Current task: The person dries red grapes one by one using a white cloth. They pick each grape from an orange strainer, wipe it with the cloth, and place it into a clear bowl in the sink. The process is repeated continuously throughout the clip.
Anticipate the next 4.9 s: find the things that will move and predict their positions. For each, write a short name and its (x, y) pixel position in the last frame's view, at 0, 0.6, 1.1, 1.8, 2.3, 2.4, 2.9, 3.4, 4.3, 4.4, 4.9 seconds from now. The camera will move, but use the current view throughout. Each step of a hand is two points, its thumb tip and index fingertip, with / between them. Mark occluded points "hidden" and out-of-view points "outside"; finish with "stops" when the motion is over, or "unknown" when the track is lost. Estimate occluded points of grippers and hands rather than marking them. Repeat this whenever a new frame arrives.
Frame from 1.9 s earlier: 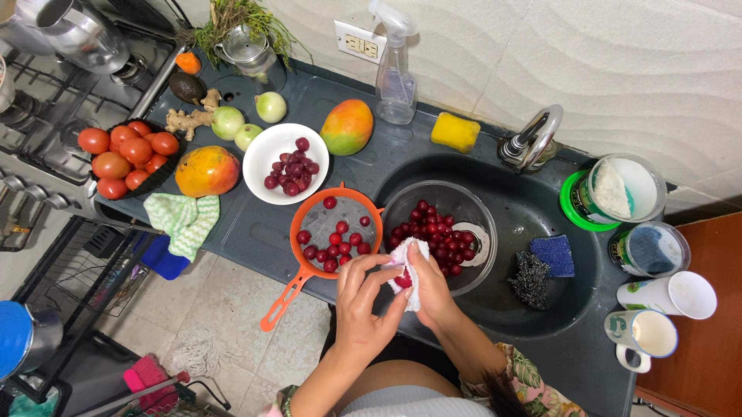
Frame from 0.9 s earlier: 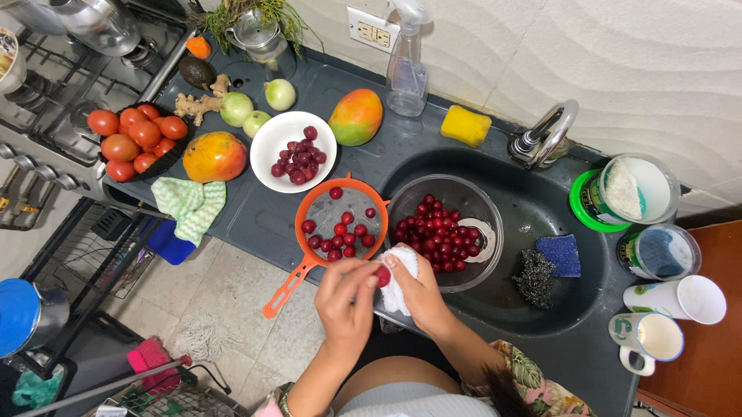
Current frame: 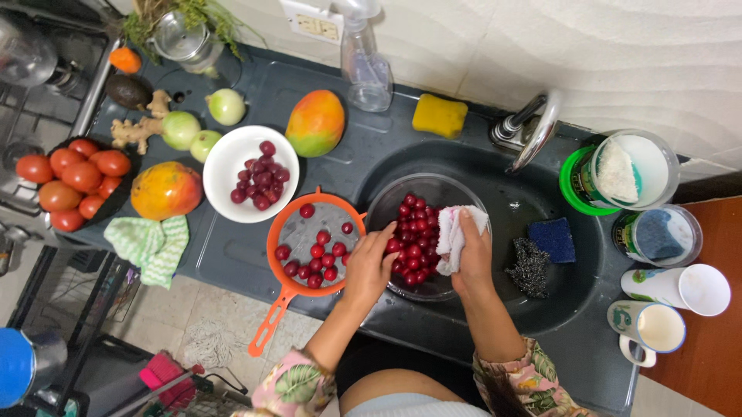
white cloth: (456, 236) (455, 236) (403, 250) (394, 234) (373, 265) (382, 262) (385, 272) (386, 274) (389, 293) (390, 291) (431, 259)
red grape: (307, 210) (307, 210) (307, 210) (334, 234) hidden hidden hidden hidden (385, 304) (381, 300) (377, 262)
left hand: (397, 254)/(394, 224) (420, 254)/(419, 222) (328, 235)/(317, 222) (344, 245)/(334, 227) (362, 287)/(342, 256) (376, 293)/(342, 260) (350, 309)/(341, 284) (354, 320)/(351, 302) (386, 325)/(373, 300) (382, 320)/(369, 297) (383, 276)/(373, 253)
right hand: (465, 210)/(455, 217) (457, 216)/(455, 222) (423, 213)/(397, 217) (400, 238)/(396, 217) (359, 273)/(363, 241) (377, 256)/(374, 241) (373, 279)/(379, 243) (381, 273)/(378, 251) (400, 262)/(383, 294) (391, 268)/(386, 294) (426, 237)/(434, 244)

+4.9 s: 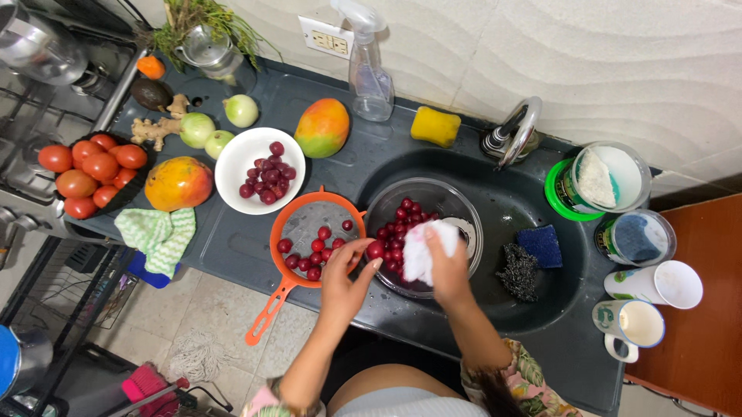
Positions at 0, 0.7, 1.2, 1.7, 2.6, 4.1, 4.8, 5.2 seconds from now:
white cloth: (425, 250) (467, 239) (416, 244) (404, 246) (376, 262) (389, 276) (393, 281) (434, 243)
red grape: hidden hidden hidden hidden hidden hidden (369, 279) (378, 261)
left hand: (381, 263)/(372, 241) (402, 245)/(402, 227) (357, 252)/(356, 242) (337, 260)/(332, 242) (376, 269)/(372, 248) (367, 289)/(362, 276) (376, 285)/(368, 268) (385, 271)/(384, 253)
right hand: (422, 228)/(429, 238) (479, 217)/(472, 225) (425, 241)/(420, 225) (412, 244)/(405, 224) (395, 238)/(365, 230) (392, 250)/(381, 264) (417, 243)/(370, 247) (469, 215)/(424, 209)

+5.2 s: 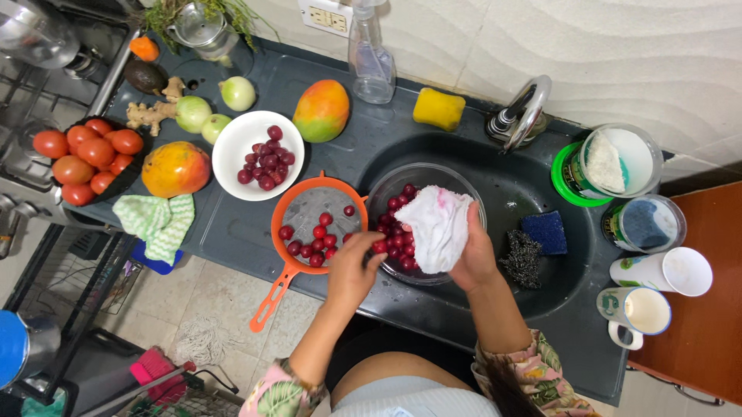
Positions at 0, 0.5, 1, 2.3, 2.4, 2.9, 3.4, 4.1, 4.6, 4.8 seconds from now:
white cloth: (436, 227) (443, 223) (429, 222) (383, 240) (388, 245) (393, 242) (395, 253) (394, 256) (434, 231) (449, 227)
red grape: hidden hidden hidden (374, 244) hidden hidden hidden (383, 257) (383, 240) hidden
left hand: (386, 256)/(385, 237) (410, 266)/(413, 250) (344, 247)/(334, 255) (378, 260)/(370, 221) (377, 265)/(355, 215) (365, 263)/(364, 249) (385, 277)/(380, 259) (386, 269)/(377, 250) (383, 247)/(383, 232) (399, 253)/(404, 243)
right hand: (473, 198)/(426, 192) (475, 193)/(439, 193) (459, 190)/(427, 192) (374, 228)/(365, 217) (370, 255)/(372, 242) (385, 241)/(383, 227) (407, 226)/(377, 246) (399, 236)/(384, 245) (433, 213)/(427, 218) (450, 208)/(443, 218)

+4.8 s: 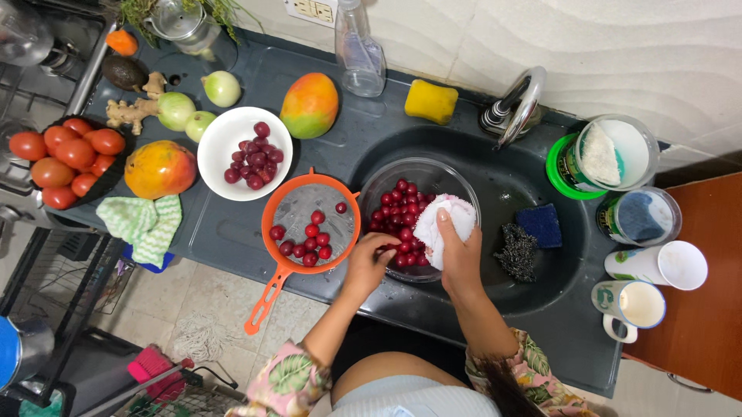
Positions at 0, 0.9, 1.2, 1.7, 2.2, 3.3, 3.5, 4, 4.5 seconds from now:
white cloth: (444, 227) (395, 228) (381, 232) (346, 251) (381, 254) (392, 274) (397, 271) (406, 252) (453, 232)
red grape: (286, 247) (280, 249) (278, 250) (327, 260) hidden (385, 284) (394, 285) (392, 264) hidden
left hand: (394, 252)/(399, 242) (299, 243)/(299, 233) (292, 255)/(280, 245) (332, 266)/(327, 250) (357, 288)/(355, 278) (389, 293)/(377, 266) (398, 295)/(385, 276) (398, 272)/(393, 258) (416, 255)/(414, 244)
right hand: (445, 208)/(438, 218) (381, 232)/(390, 216) (367, 237)/(375, 215) (334, 267)/(327, 229) (374, 226)/(368, 256) (411, 238)/(367, 251) (407, 239)/(377, 250) (390, 244)/(397, 256) (439, 218)/(446, 222)

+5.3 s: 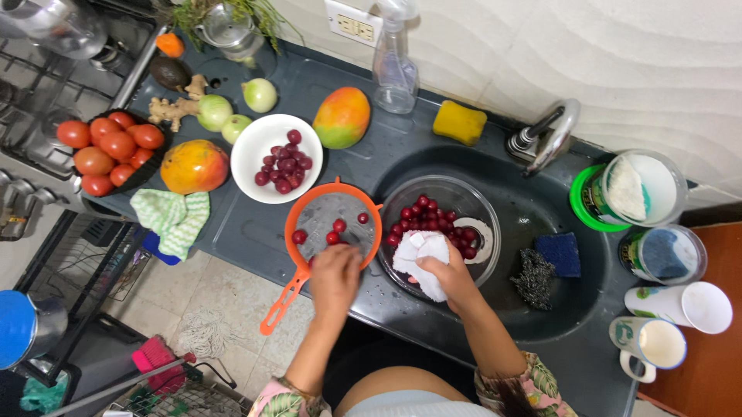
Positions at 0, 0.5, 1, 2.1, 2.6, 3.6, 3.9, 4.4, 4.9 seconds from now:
white cloth: (421, 261) (410, 261) (397, 257) (392, 250) (381, 260) (400, 286) (393, 280) (404, 286) (397, 289)
red grape: (315, 262) (315, 262) (315, 262) (315, 262) (313, 261) (366, 267) (387, 269) (404, 286) (385, 289)
left hand: (359, 257)/(358, 253) (300, 241)/(303, 231) (297, 240)/(299, 223) (271, 204)/(267, 191) (320, 266)/(314, 254) (329, 293)/(327, 272) (331, 294)/(339, 275) (379, 309)/(377, 293) (399, 308)/(378, 284)
right hand: (412, 259)/(415, 244) (400, 259)/(401, 248) (384, 252)/(386, 243) (382, 245)/(383, 233) (380, 256)/(373, 234) (406, 243)/(389, 274) (385, 277)/(375, 253) (416, 248)/(393, 273) (406, 264)/(371, 260)

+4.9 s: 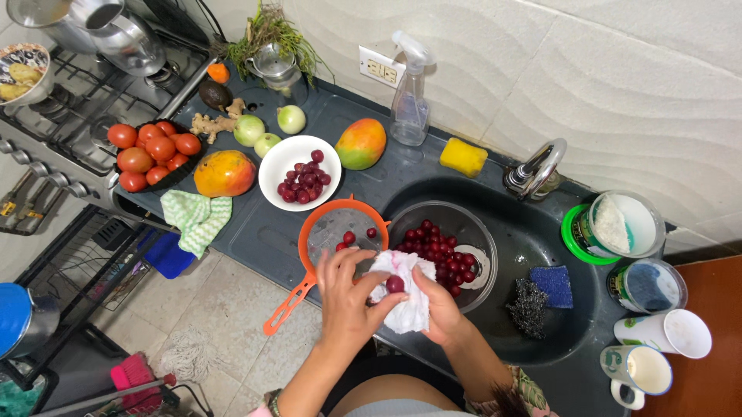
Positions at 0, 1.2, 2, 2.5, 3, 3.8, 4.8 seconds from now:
white cloth: (403, 290) (407, 289) (458, 265) (487, 258) (448, 265) (419, 265) (412, 279)
red grape: (394, 284) (399, 275) (418, 238) hidden hidden hidden hidden
left hand: (408, 296)/(390, 276) (400, 276)/(393, 266) (419, 245)/(415, 237) (430, 258)/(436, 242) (374, 257)/(372, 248) (376, 258)/(367, 251) (388, 282)/(385, 260)
right hand: (414, 265)/(382, 262) (414, 261)/(390, 261) (453, 249)/(459, 248) (491, 240)/(489, 240) (452, 249)/(449, 246) (427, 256)/(418, 250) (412, 275)/(411, 248)

